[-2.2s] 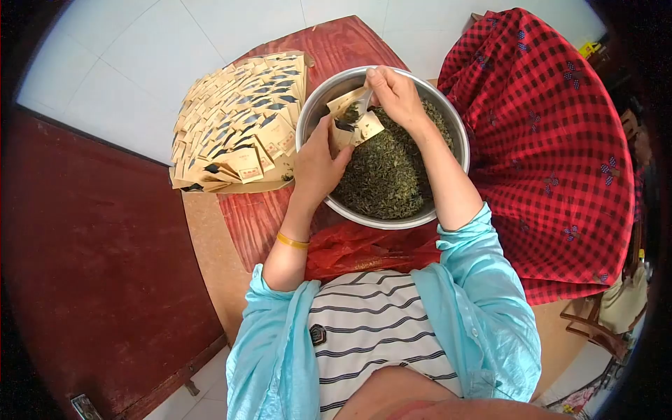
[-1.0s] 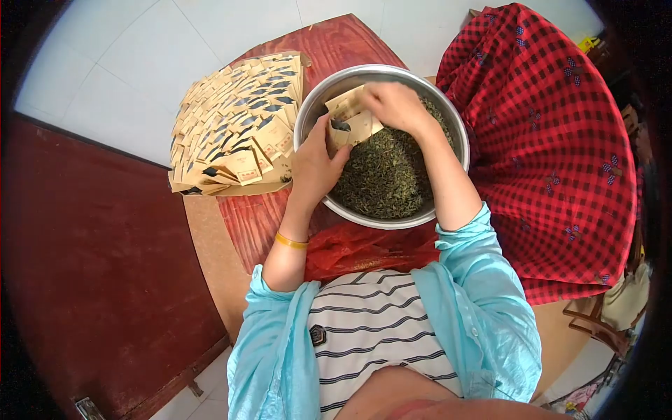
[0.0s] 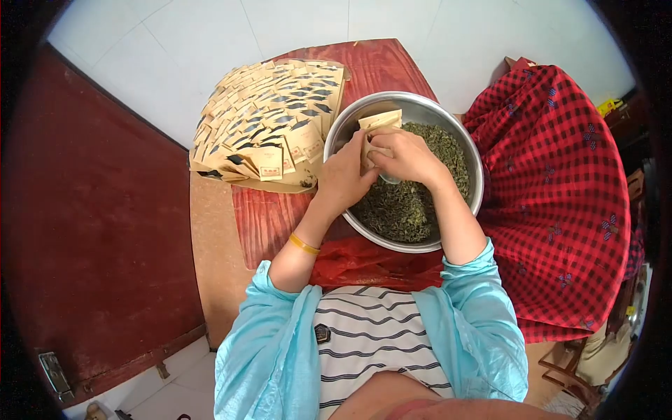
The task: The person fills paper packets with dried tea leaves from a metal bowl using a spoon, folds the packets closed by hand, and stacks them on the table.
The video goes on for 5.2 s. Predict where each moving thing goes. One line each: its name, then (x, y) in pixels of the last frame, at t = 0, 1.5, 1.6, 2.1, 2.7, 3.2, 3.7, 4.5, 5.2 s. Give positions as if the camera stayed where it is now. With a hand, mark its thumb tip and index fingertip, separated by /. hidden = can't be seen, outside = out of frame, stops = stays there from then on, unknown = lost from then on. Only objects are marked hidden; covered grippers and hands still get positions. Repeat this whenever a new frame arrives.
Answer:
kraft paper packet: (370, 153) (373, 157) (373, 156) (372, 161) (366, 156) (365, 148) (359, 156) (359, 161) (361, 165)
left hand: (379, 169)/(363, 129) (378, 171)/(372, 158) (377, 171)/(371, 159) (377, 171)/(372, 157) (380, 163)/(369, 151) (366, 152)/(364, 151) (352, 145)/(352, 151) stops
right hand: (375, 159)/(376, 153) (379, 170)/(373, 161) (380, 173)/(371, 165) (374, 171)/(370, 167) (372, 158)/(372, 158) (374, 138)/(374, 136) (371, 128)/(373, 104) (359, 146)/(376, 151) (361, 139)/(367, 144)

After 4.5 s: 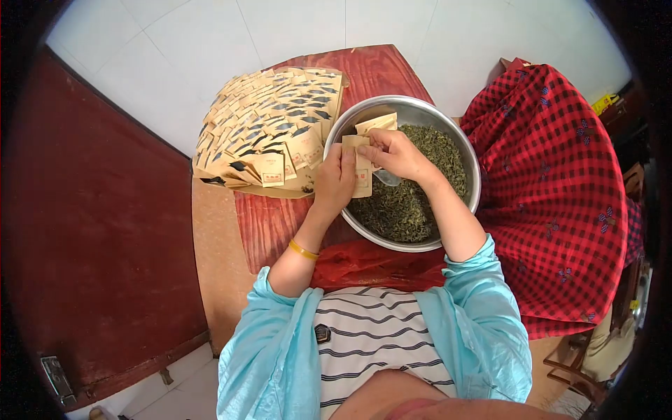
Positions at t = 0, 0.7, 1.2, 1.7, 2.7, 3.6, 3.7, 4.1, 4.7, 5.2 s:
kraft paper packet: (358, 166) (360, 170) (368, 175) (322, 120) (296, 161) stops
kraft paper packet: hidden hidden hidden hidden hidden hidden hidden (376, 167) (372, 169) (380, 153)
left hand: (351, 149)/(348, 156) (350, 152)/(348, 156) (356, 154)/(355, 156) (371, 166)/(369, 166) (379, 186)/(371, 187) (370, 191)/(373, 160) (365, 188)/(368, 160) (365, 170)/(367, 159) (361, 168)/(359, 170) (374, 164)/(371, 143)
right hand: (359, 150)/(375, 155) (360, 144)/(366, 149) (363, 149)/(369, 155) (345, 111)/(345, 108) (385, 155)/(378, 140) (375, 162)/(376, 160) (377, 161)/(379, 160) (374, 167)/(377, 165) (373, 159)/(370, 161) (385, 139)/(379, 135)

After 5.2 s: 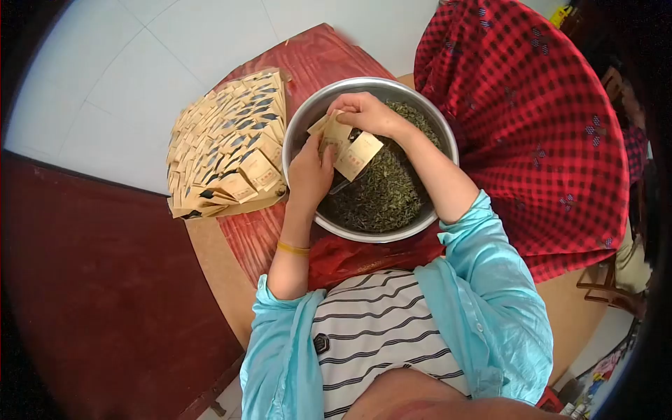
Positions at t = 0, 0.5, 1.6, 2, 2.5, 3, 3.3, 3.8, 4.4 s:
clear plastic spoon: (340, 186) (336, 186) (337, 96) (338, 99) (336, 107) (341, 123) (340, 127) (341, 118) (343, 185)
kraft paper packet: (335, 134) (306, 133) (314, 134) (317, 134) (318, 137) (335, 144) (330, 143) (325, 142) (318, 139)
left hand: (331, 147)/(322, 128) (304, 140)/(309, 134) (310, 142)/(316, 129) (312, 139)/(321, 132) (313, 142)/(321, 135) (347, 158)/(318, 125) (341, 155)/(318, 123) (334, 153)/(314, 125) (333, 147)/(302, 119)
right hand: (336, 119)/(329, 117) (343, 188)/(340, 183) (355, 77)/(342, 85) (354, 82)/(342, 86) (351, 88)/(344, 95) (335, 104)/(338, 118) (338, 103)/(341, 116) (353, 85)/(350, 98) (335, 175)/(340, 180)

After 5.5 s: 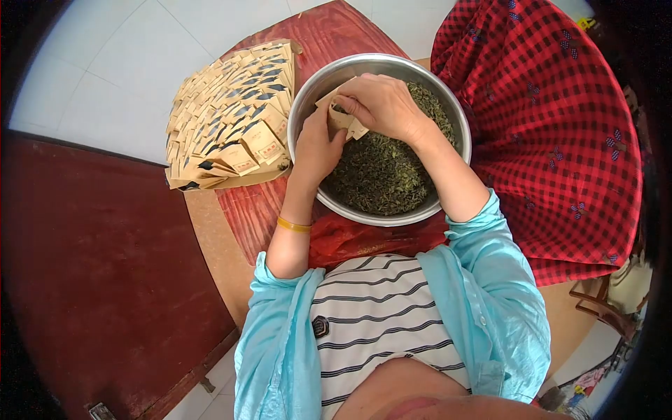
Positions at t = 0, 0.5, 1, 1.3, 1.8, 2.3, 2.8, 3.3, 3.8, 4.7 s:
clear plastic spoon: hidden (349, 109) (359, 96) (360, 97) (361, 97) (346, 103) (351, 100) (354, 97) (357, 95) (351, 154)
kraft paper packet: (339, 120) (339, 121) (330, 115) (320, 112) (334, 116) (334, 118) (334, 124) (339, 126) (339, 126) (310, 113)
kraft paper packet: (358, 129) (358, 129) (358, 129) (358, 129) (358, 129) (358, 129) (358, 129) (358, 129) (358, 129) (349, 140)
left hand: (347, 134)/(330, 101) (350, 136)/(324, 100) (345, 127)/(319, 96) (336, 120)/(311, 99) (342, 126)/(320, 96) (345, 130)/(320, 94) (347, 130)/(322, 95) (350, 135)/(325, 96) (350, 136)/(325, 100) (316, 106)/(306, 93)
right hand: (340, 100)/(343, 92) (343, 92)/(349, 88) (368, 74)/(370, 77) (335, 154)/(338, 153) (370, 60)/(371, 79) (349, 85)/(351, 79) (339, 106)/(342, 103) (336, 106)/(339, 103) (369, 61)/(370, 76) (364, 138)/(367, 136)

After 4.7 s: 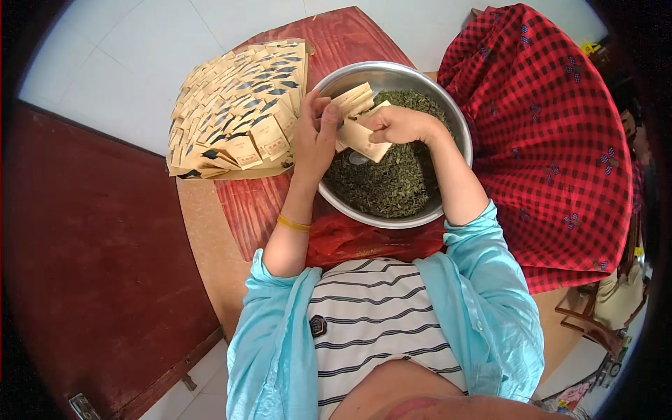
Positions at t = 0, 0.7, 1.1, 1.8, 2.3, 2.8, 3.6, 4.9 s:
kraft paper packet: (323, 111) (322, 112) (343, 108) (353, 122) (346, 120) (346, 127) (362, 72) hidden
left hand: (332, 105)/(321, 92) (325, 103)/(322, 93) (343, 114)/(344, 108) (344, 118)/(345, 115) (338, 114)/(340, 111) (343, 114)/(344, 123) (343, 108)/(339, 123) (364, 150)/(361, 153)
right hand: (372, 142)/(375, 140) (377, 141)/(382, 140) (357, 114)/(352, 113) (362, 129)/(358, 121) (359, 116)/(354, 109) (356, 109)/(354, 106) (386, 54)/(384, 61) (383, 119)/(374, 97)

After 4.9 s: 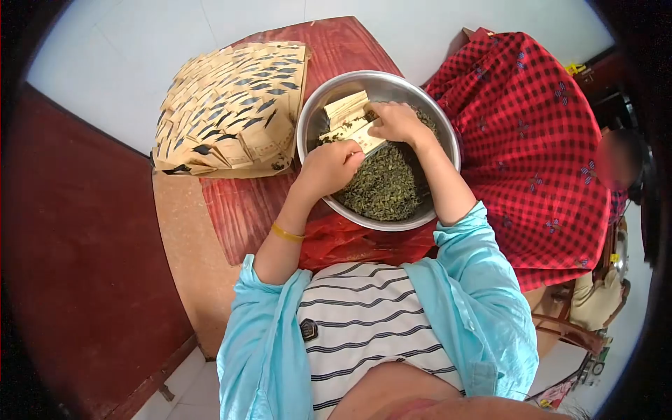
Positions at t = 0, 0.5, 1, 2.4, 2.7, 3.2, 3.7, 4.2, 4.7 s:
clear plastic spoon: (375, 149) (375, 149) (375, 149) hidden hidden (370, 157) (396, 105) (391, 110) (388, 111)
kraft paper packet: (364, 138) (365, 146) (361, 145) (349, 132) (348, 130) (345, 126) (350, 131) (352, 135) (353, 138)
left hand: (361, 155)/(357, 159) (353, 157)/(354, 120) (374, 163)/(354, 127) (362, 150)/(340, 110) unknown
right hand: (377, 128)/(369, 106) (364, 131)/(359, 128) (361, 127)/(358, 125) (376, 139)/(372, 137) (359, 140)/(358, 139) (356, 151)/(352, 154) (399, 77)/(392, 92) (390, 83)/(387, 99) (385, 84)/(384, 102)

